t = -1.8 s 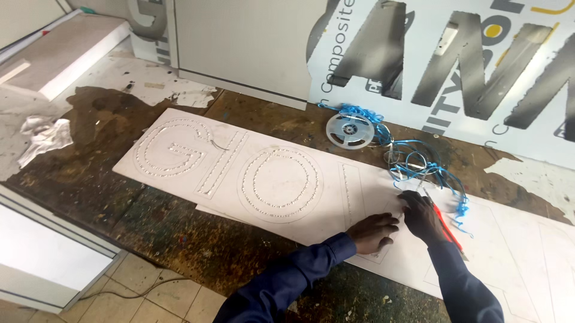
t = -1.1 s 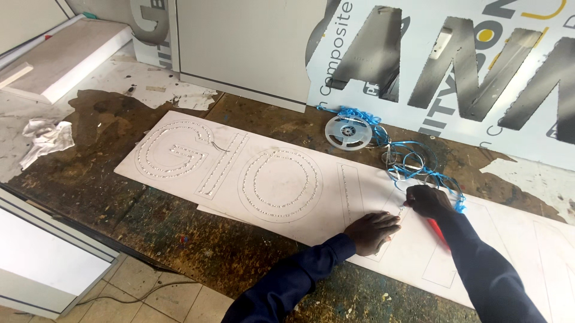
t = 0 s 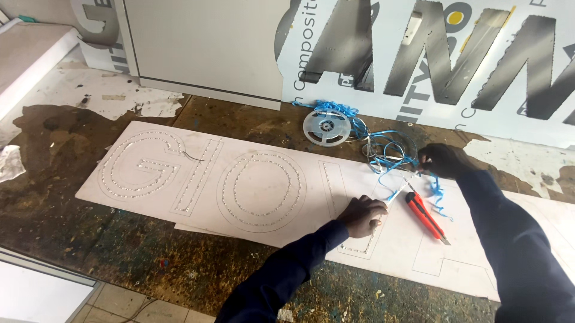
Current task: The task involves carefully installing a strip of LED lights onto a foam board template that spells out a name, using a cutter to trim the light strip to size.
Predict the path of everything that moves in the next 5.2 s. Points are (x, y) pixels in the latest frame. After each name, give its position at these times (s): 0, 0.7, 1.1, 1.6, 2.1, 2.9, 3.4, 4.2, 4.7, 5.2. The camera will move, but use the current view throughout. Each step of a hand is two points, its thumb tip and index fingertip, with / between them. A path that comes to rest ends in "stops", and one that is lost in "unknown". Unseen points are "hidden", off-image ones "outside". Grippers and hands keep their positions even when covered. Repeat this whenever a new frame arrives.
LED strip with blue backing: (400, 175) (394, 171) (397, 172) (393, 159) (392, 156) (393, 159) stops
left hand: (378, 221)/(386, 214) (384, 202)/(391, 204) (383, 199)/(397, 199) (390, 168)/(393, 165) (389, 139)/(388, 118) (393, 198)/(394, 196) (387, 209)/(388, 196) (387, 205)/(391, 196) stops
right hand: (418, 164)/(418, 165) (407, 172)/(403, 165) (404, 197)/(399, 193) (394, 180)/(397, 167) (403, 154)/(400, 155) (410, 169)/(395, 154) (393, 185)/(395, 177) (398, 175)/(401, 170) stops

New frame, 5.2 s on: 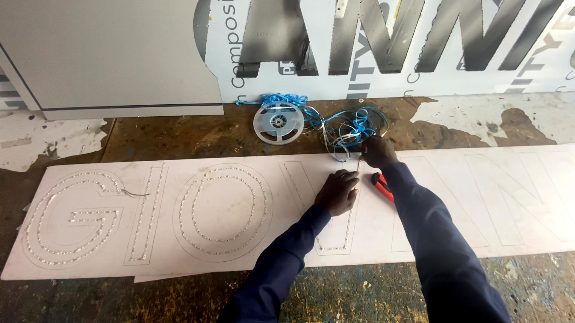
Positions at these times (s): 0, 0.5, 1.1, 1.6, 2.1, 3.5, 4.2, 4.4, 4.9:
LED strip with blue backing: (353, 145) (351, 145) (354, 148) (358, 141) (359, 135) (358, 142) stops
red utility knife: (384, 188) (384, 188) (384, 188) (384, 188) (398, 196) stops
left hand: (356, 190)/(359, 181) (355, 191)/(359, 183) (357, 198)/(360, 183) (348, 167)/(370, 163) (358, 155)/(366, 156) (364, 157)/(363, 159) (360, 163)/(360, 162) (359, 164)/(359, 163) (356, 165)/(355, 168)
right hand: (361, 155)/(362, 153) (361, 155)/(360, 152) (361, 175)/(363, 165) (343, 195)/(352, 179) (352, 179)/(362, 164) (361, 165)/(368, 161) (366, 173)/(363, 167) (364, 174)/(360, 167) (363, 179)/(357, 164)

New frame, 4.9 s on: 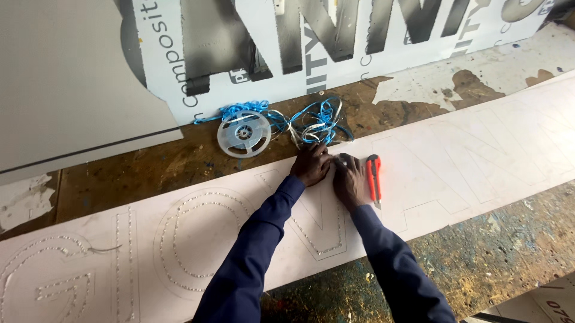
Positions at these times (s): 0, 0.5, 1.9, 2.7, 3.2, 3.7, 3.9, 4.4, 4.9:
right hand: (339, 170)/(330, 157) (339, 174)/(327, 154) (341, 172)/(332, 158) (340, 171)/(337, 152) (341, 156)/(337, 151) (336, 153)/(334, 151) (337, 154)/(334, 152) (340, 159)/(337, 154) (343, 160)/(338, 155)

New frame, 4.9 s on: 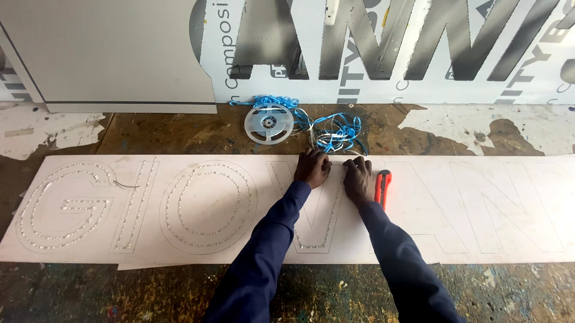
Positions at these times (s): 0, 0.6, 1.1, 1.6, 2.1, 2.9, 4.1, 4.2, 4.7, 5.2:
left hand: (330, 162)/(325, 164) (330, 164)/(327, 166) (330, 163)/(325, 166) (331, 162)/(327, 165) (329, 162)/(324, 165) (330, 163)/(325, 160) (325, 174)/(328, 172) (325, 173)/(327, 171) (327, 175)/(327, 172) (324, 178)/(327, 172)
right hand: (350, 170)/(346, 164) (349, 167)/(346, 163) (348, 168)/(345, 165) (349, 169)/(346, 165) (348, 168)/(345, 165) (347, 174)/(338, 167) (334, 167)/(335, 167) (334, 169)/(334, 168) (333, 170)/(331, 169) (335, 180)/(326, 171)

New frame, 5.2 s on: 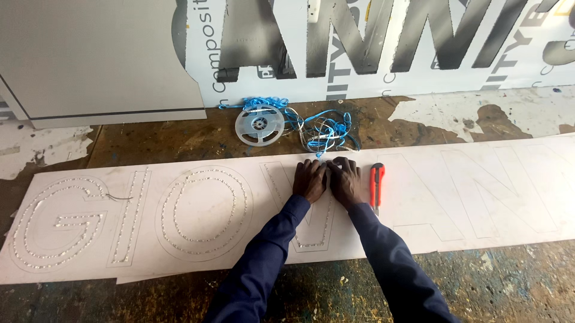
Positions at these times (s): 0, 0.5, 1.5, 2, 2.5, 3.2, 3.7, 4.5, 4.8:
LED strip with blue backing: (326, 144) (327, 144) (323, 147) (322, 152) (315, 168) (312, 171) (314, 174) stops
left hand: (323, 172)/(326, 166) (328, 173)/(326, 169) (322, 175)/(325, 172) (323, 193)/(321, 195) (302, 241)/(300, 243) (314, 261)/(314, 258) (312, 263)/(313, 262) (306, 267)/(308, 268) (307, 266)/(307, 268)
right hand: (335, 173)/(325, 165) (332, 174)/(328, 164) (327, 162)/(329, 157) (327, 162)/(331, 157) (326, 160)/(331, 157) (330, 173)/(323, 162) (334, 175)/(321, 163) (335, 194)/(319, 181) (331, 210)/(316, 197)

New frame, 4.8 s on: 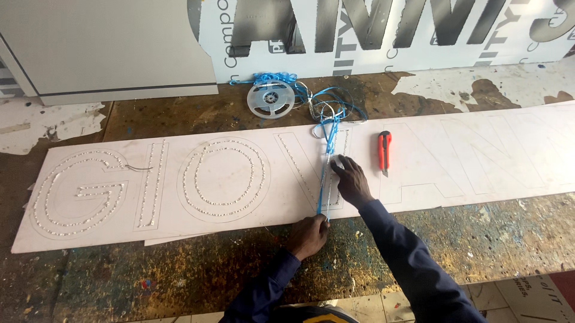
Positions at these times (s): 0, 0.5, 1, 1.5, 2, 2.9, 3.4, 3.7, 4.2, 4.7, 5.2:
LED strip with blue backing: (329, 144) (327, 143) (326, 143) (322, 144) (319, 145) stops
left hand: (326, 223)/(325, 226) (327, 224)/(325, 229) (301, 222)/(300, 220) (308, 195)/(317, 188) (323, 216)/(318, 216) (325, 199)/(325, 200) (321, 193)/(322, 195) (321, 191)/(319, 201) (323, 194)/(321, 199) (325, 193)/(320, 197) (319, 195)/(317, 202)
right hand: (344, 174)/(330, 163) (341, 192)/(328, 177) (341, 193)/(329, 183) (340, 190)/(329, 183) (340, 191)/(329, 184) (340, 193)/(329, 188) (337, 194)/(329, 192) (334, 192)/(330, 190) (328, 195)/(329, 191) stops

